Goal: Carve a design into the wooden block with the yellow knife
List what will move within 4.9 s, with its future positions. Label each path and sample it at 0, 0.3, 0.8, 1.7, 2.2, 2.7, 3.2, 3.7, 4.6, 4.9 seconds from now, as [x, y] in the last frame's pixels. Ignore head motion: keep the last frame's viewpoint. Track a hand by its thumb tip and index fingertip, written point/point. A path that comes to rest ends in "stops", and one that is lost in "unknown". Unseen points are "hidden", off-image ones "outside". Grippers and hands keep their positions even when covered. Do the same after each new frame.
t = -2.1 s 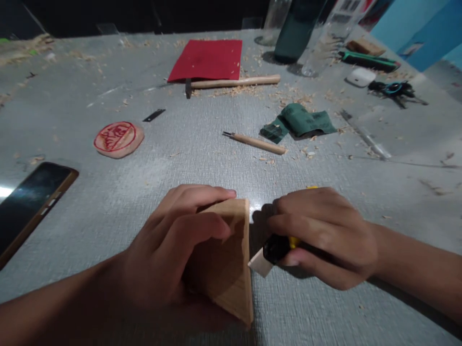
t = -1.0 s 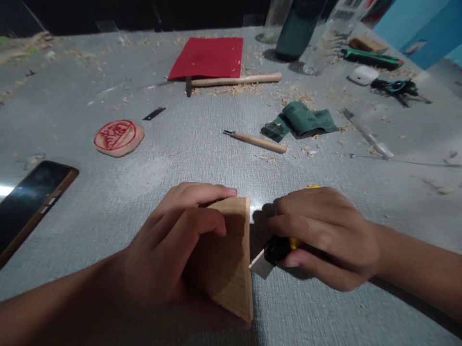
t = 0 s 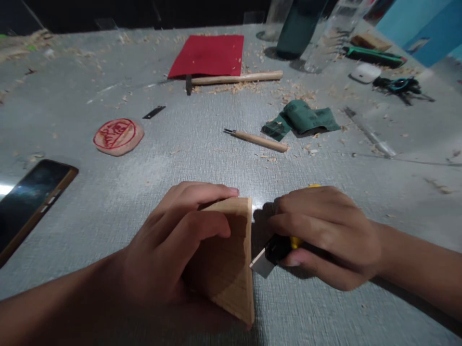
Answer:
wooden block: [224, 260] [224, 261] [222, 251] [223, 257] [225, 267] [235, 287] [225, 265] stops
yellow and black utility knife: [287, 245] [287, 245] [286, 221] [287, 243] [285, 232] [292, 204] [289, 225] stops
left hand: [255, 333]/[227, 232] [256, 328]/[228, 234] [256, 324]/[228, 241] [253, 314]/[228, 234] [250, 342]/[226, 249] [253, 333]/[221, 277] [256, 331]/[224, 242] outside/[227, 239] [255, 342]/[230, 236] [256, 336]/[229, 236]
right hand: [284, 266]/[266, 237] [286, 268]/[265, 236] [283, 232]/[270, 211] [286, 264]/[264, 233] [284, 255]/[267, 225] [280, 211]/[274, 196] [285, 241]/[270, 218] stops

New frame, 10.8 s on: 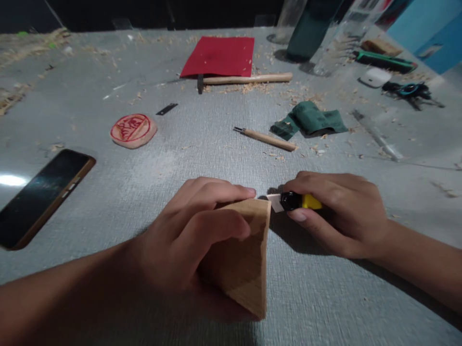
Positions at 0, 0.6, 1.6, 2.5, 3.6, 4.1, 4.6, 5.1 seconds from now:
left hand: outside/[250, 230] outside/[251, 229] outside/[251, 230] outside/[252, 227] outside/[252, 228] outside/[252, 227] [264, 343]/[249, 227] outside/[252, 227]

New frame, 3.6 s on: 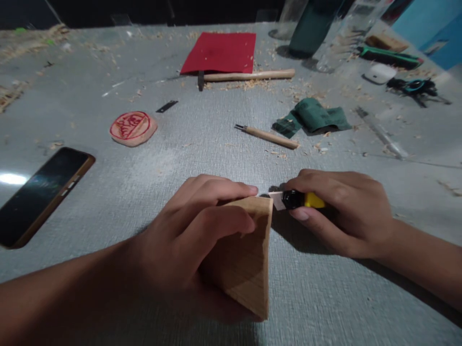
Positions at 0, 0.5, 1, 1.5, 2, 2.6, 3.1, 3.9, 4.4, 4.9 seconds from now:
wooden block: [240, 257] [240, 257] [240, 257] [240, 255] [238, 249] [238, 249] [237, 249] [237, 249] [238, 250] [239, 247]
yellow and black utility knife: [303, 200] [304, 200] [303, 200] [309, 204] [301, 225] [301, 225] [300, 225] [300, 225] [303, 202] [299, 249]
left hand: outside/[255, 227] outside/[255, 226] [267, 345]/[252, 226] outside/[255, 226] [269, 339]/[252, 218] [272, 342]/[253, 219] [269, 342]/[253, 218] [271, 330]/[253, 219] [267, 334]/[252, 219] [264, 298]/[246, 220]
right hand: [289, 209]/[285, 196] [289, 209]/[284, 197] [289, 206]/[283, 196] [294, 214]/[287, 201] [297, 243]/[279, 218] [296, 242]/[278, 217] [296, 241]/[276, 217] [295, 239]/[276, 215] [291, 213]/[282, 199] [300, 270]/[278, 239]

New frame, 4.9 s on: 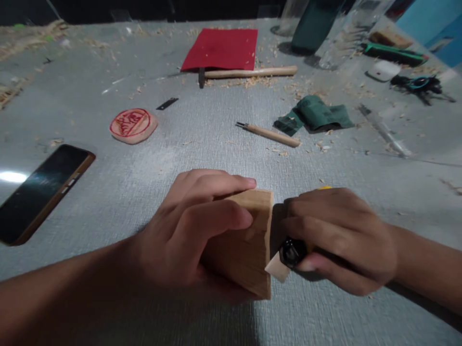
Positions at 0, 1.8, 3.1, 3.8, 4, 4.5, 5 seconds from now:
wooden block: [240, 245] hidden [240, 244] [246, 253] [239, 239] [237, 234] [240, 245]
yellow and black utility knife: [300, 247] [298, 220] [296, 227] [309, 176] [306, 192] [297, 235] [297, 243]
right hand: [302, 268]/[279, 238] [294, 237]/[278, 214] [293, 245]/[276, 222] [289, 191]/[288, 181] [290, 200]/[286, 190] [296, 256]/[278, 230] [295, 266]/[275, 236]

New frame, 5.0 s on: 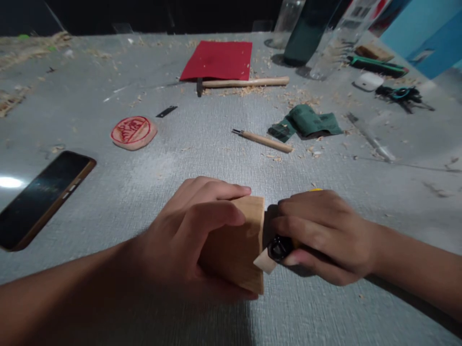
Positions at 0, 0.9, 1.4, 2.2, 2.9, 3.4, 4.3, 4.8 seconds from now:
yellow and black utility knife: [289, 244] [289, 213] stops
left hand: [257, 298]/[250, 220] [258, 304]/[248, 215] [256, 293]/[262, 227] [255, 295]/[263, 226] [255, 292]/[260, 217] [257, 294]/[260, 215] [255, 294]/[260, 214] [260, 291]/[261, 208]
right hand: [286, 265]/[269, 238] [282, 226]/[274, 210] stops

